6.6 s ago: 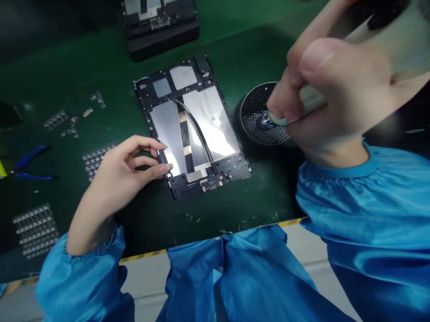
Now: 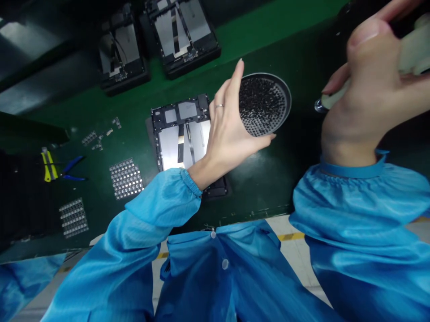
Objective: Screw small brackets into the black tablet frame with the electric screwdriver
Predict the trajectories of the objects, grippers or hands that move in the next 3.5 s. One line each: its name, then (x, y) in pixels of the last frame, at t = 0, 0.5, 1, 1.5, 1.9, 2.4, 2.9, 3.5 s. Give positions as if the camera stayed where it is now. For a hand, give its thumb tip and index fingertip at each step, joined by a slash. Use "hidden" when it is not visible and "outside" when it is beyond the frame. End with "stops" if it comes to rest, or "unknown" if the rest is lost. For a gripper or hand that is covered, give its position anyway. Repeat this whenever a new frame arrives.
electric screwdriver: hidden hidden hidden (423, 18) (402, 29) (390, 36) outside (299, 80)
round perforated screw tray: (263, 105) (257, 103) (251, 91) (242, 95) (256, 126) (255, 131) (253, 126) (253, 126)
left hand: (261, 132)/(242, 53) (257, 134)/(250, 54) (261, 124)/(234, 49) (253, 126)/(224, 52) (253, 156)/(262, 81) (251, 158)/(265, 96) (228, 163)/(262, 78) (142, 178)/(123, 159)

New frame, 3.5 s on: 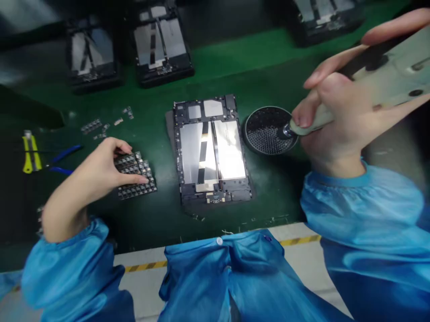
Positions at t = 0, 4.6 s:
electric screwdriver: (376, 82) (341, 99)
left hand: (150, 175)/(130, 153) (195, 182)/(191, 165)
right hand: (324, 76)/(353, 45) (284, 98)/(305, 62)

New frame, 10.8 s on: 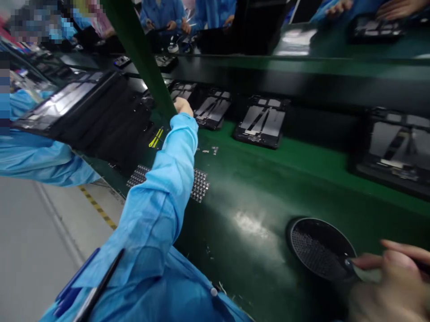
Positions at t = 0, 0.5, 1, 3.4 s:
black tablet frame: hidden (188, 88) (349, 94) hidden
black tablet frame: (263, 122) (263, 122) (263, 122) (262, 152)

